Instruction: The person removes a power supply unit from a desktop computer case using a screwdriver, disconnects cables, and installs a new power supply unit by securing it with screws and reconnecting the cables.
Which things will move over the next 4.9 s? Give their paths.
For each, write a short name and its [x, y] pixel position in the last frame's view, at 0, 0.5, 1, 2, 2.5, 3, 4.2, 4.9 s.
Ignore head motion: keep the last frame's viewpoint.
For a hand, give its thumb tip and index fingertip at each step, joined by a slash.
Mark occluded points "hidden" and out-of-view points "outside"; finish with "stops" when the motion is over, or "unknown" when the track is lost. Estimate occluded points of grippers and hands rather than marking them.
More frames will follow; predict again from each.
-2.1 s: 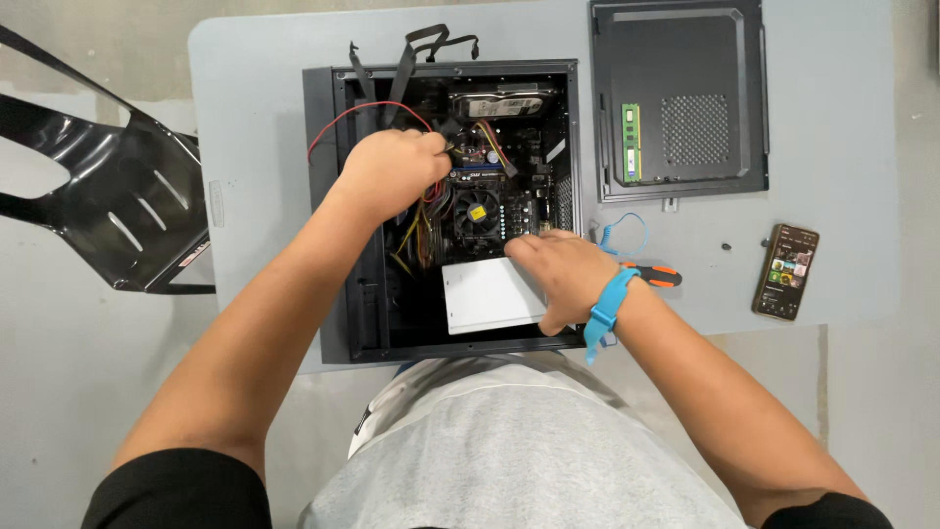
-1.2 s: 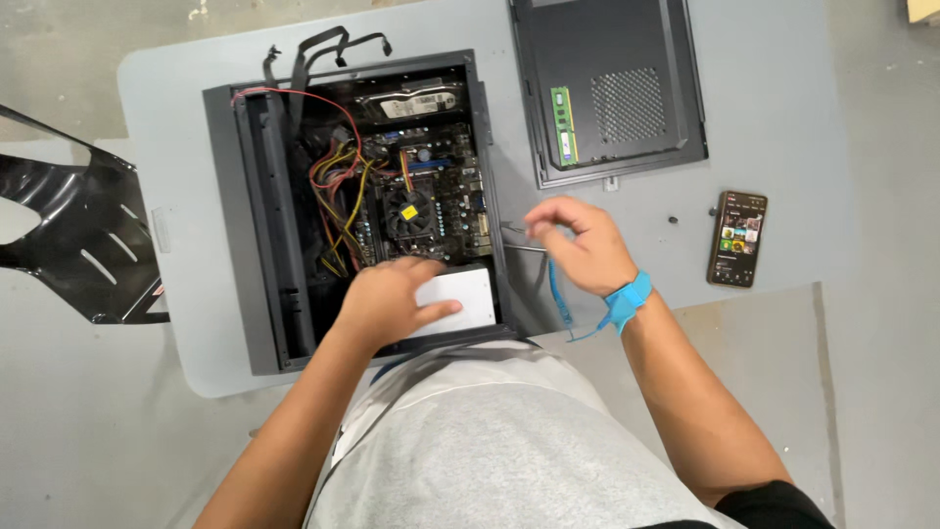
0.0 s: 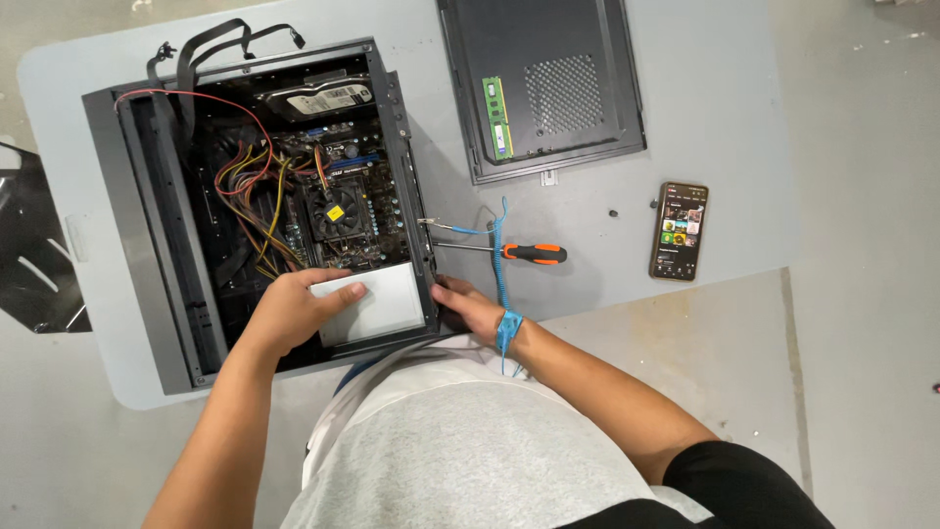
silver power supply unit: [369, 303] [369, 306] [363, 304] [345, 309] stops
small screw: hidden hidden hidden hidden hidden hidden [462, 261] [413, 292]
left hand: [363, 289]/[346, 276] [368, 287]/[342, 268] [356, 273]/[312, 257] [335, 307]/[296, 352] [345, 313]/[293, 353] [355, 314]/[301, 353] [367, 318]/[315, 265] [344, 299]/[315, 279]
right hand: [419, 284]/[423, 275] [427, 302]/[431, 275] [429, 326]/[431, 283] [412, 341]/[418, 266] [404, 345]/[416, 268] [554, 213]/[553, 209] [468, 262]/[465, 255] [419, 294]/[413, 289]

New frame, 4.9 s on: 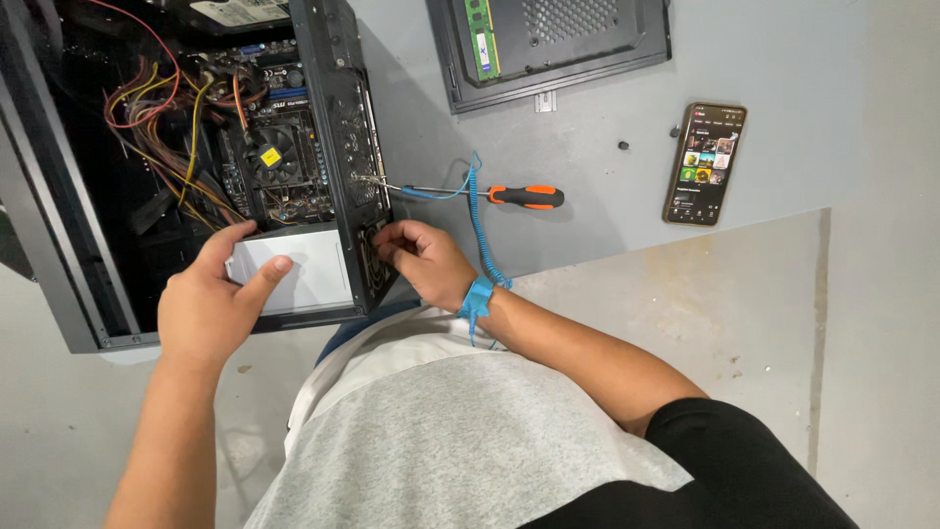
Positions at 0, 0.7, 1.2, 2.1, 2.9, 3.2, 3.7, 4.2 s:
small screw: [376, 247] [377, 283] [379, 273] hidden hidden hidden hidden hidden
left hand: [283, 261]/[254, 236] [312, 285]/[261, 246] [295, 280]/[266, 248] [254, 214]/[266, 231] [249, 228]/[280, 244] [247, 232]/[273, 238] [260, 241]/[287, 231] [268, 244]/[295, 232]
right hand: [383, 248]/[375, 244] [387, 284]/[379, 282] [389, 274]/[382, 270] [403, 294]/[397, 285] [395, 288]/[385, 268] [406, 288]/[389, 269] [412, 275]/[395, 254] [414, 268]/[404, 252]

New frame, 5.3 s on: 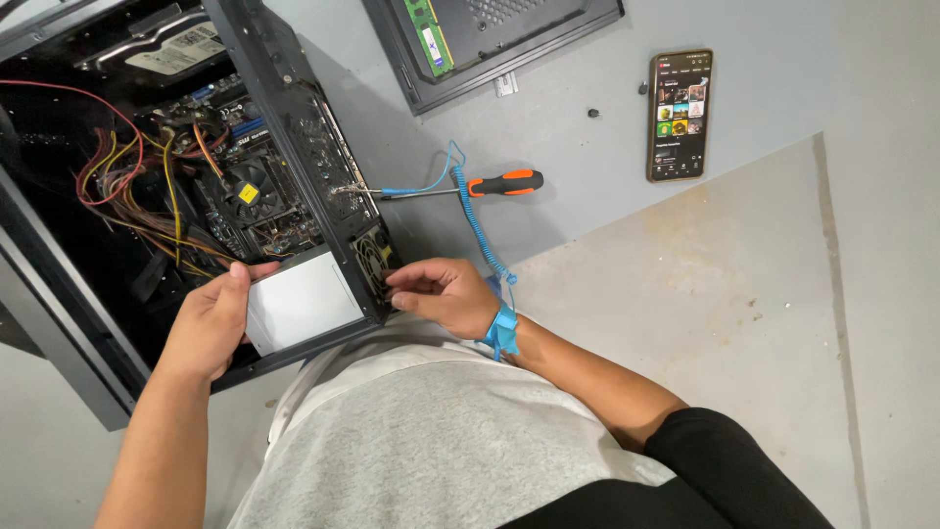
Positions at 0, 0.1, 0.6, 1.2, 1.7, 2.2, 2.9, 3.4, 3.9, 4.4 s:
orange and black screwdriver: [474, 187] [474, 187] [474, 187] [474, 187] [474, 187] [474, 187] [474, 187] [474, 187] [464, 185] [557, 249]
right hand: [395, 300]/[390, 281] [392, 301]/[387, 282] [389, 300]/[384, 283] [391, 300]/[379, 289] [387, 287]/[383, 263] [392, 291]/[396, 300] [386, 293]/[399, 304] [505, 216]/[491, 237] [477, 203]/[470, 176] [557, 258]/[545, 235]

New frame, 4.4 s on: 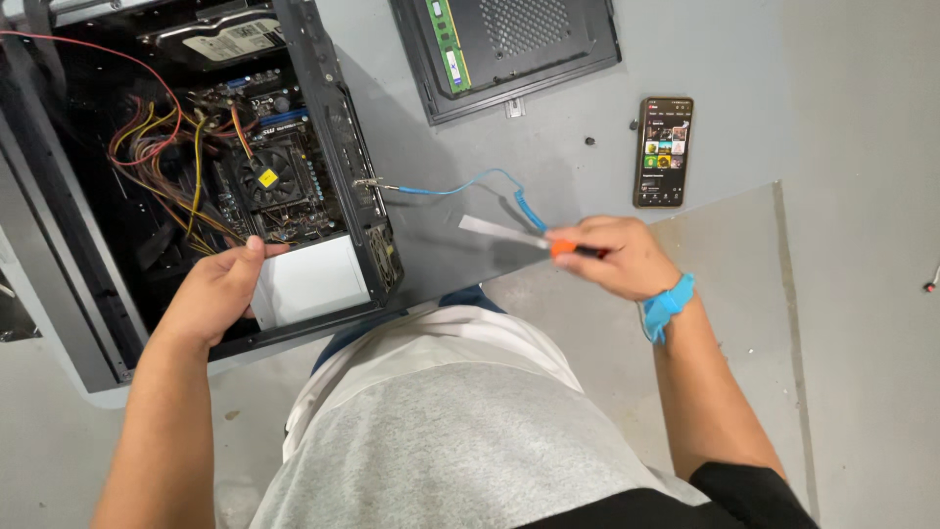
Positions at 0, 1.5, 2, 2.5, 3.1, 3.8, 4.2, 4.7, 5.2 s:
orange and black screwdriver: [560, 247] [507, 275] [516, 271] [509, 274] [508, 273] [511, 257] [510, 247] stops
left hand: [259, 239]/[289, 253] [275, 268]/[270, 266] [375, 345]/[329, 221] [376, 323]/[341, 238] [375, 320]/[344, 238] [386, 321]/[345, 237] [384, 320]/[347, 238] [283, 303]/[268, 241] [257, 239]/[281, 250]
right hand: [558, 255]/[549, 234] [506, 284]/[494, 268] [513, 282]/[501, 264] [504, 283]/[493, 264] [516, 283]/[509, 289] [529, 244]/[520, 237] [559, 201]/[562, 211] [570, 238]/[560, 208] [562, 228]/[553, 209]

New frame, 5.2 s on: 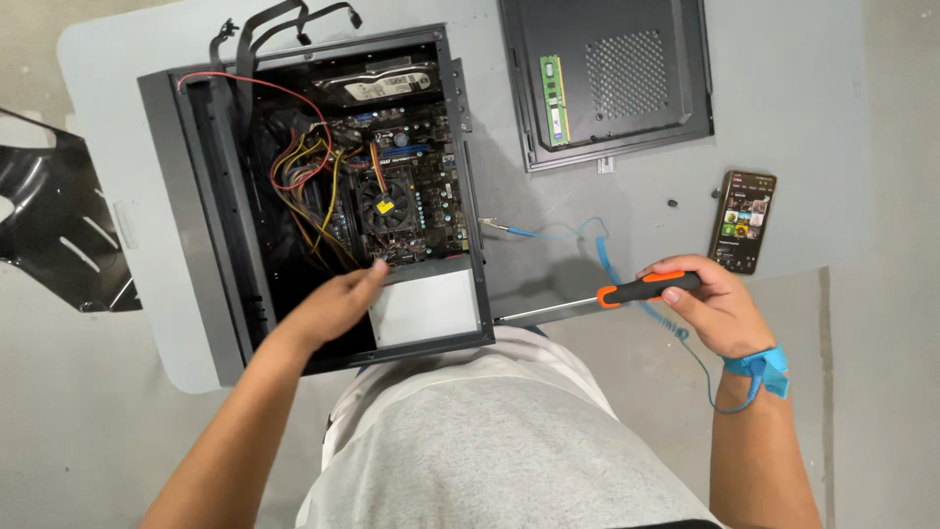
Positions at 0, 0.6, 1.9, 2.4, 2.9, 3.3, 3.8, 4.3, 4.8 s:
orange and black screwdriver: [607, 297] [600, 298] [599, 300] [602, 300] [599, 298] [592, 303] stops
left hand: [386, 267]/[390, 275] [452, 257]/[444, 264] [455, 317]/[426, 260] [412, 319]/[364, 273] [453, 370]/[389, 278] [452, 366]/[391, 282] stops
right hand: [665, 293]/[655, 274] [658, 290]/[650, 267] [653, 267]/[633, 274] [651, 267]/[629, 277] [645, 305]/[644, 276] [650, 271]/[636, 301] [648, 275]/[631, 294] [651, 290]/[635, 290] [637, 323]/[635, 288]

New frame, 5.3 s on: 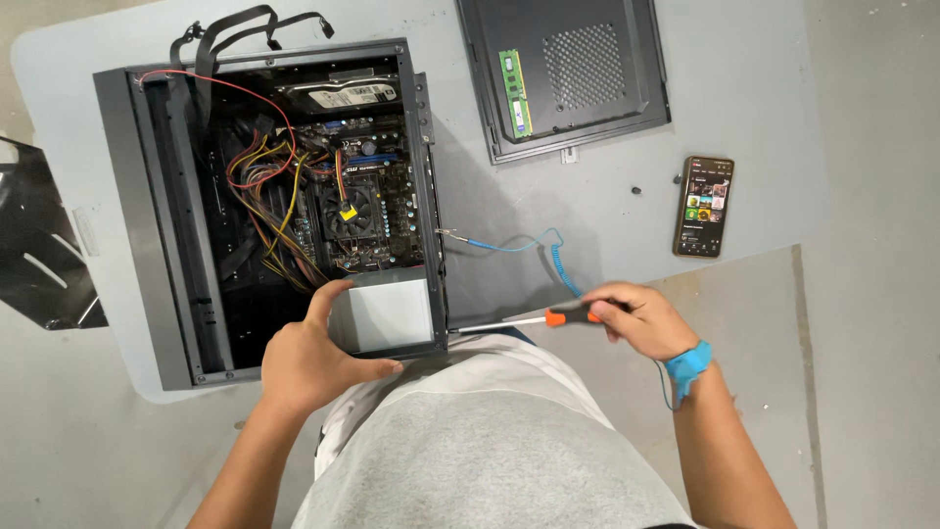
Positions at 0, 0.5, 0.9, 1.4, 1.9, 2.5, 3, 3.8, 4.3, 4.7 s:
orange and black screwdriver: [555, 316] [559, 323] [559, 315] [556, 313] [563, 313] [564, 216] [558, 211] stops
small screw: hidden hidden hidden hidden hidden hidden [567, 124] [460, 276] [438, 271] [436, 266]
right hand: [595, 301]/[588, 302] [564, 337]/[566, 311] [561, 334]/[559, 306] [562, 330]/[558, 319] [566, 327]/[573, 329] [566, 227]/[569, 209] [570, 126]/[575, 121] [463, 284]/[467, 276] [442, 275]/[444, 267] [439, 268]/[438, 261]

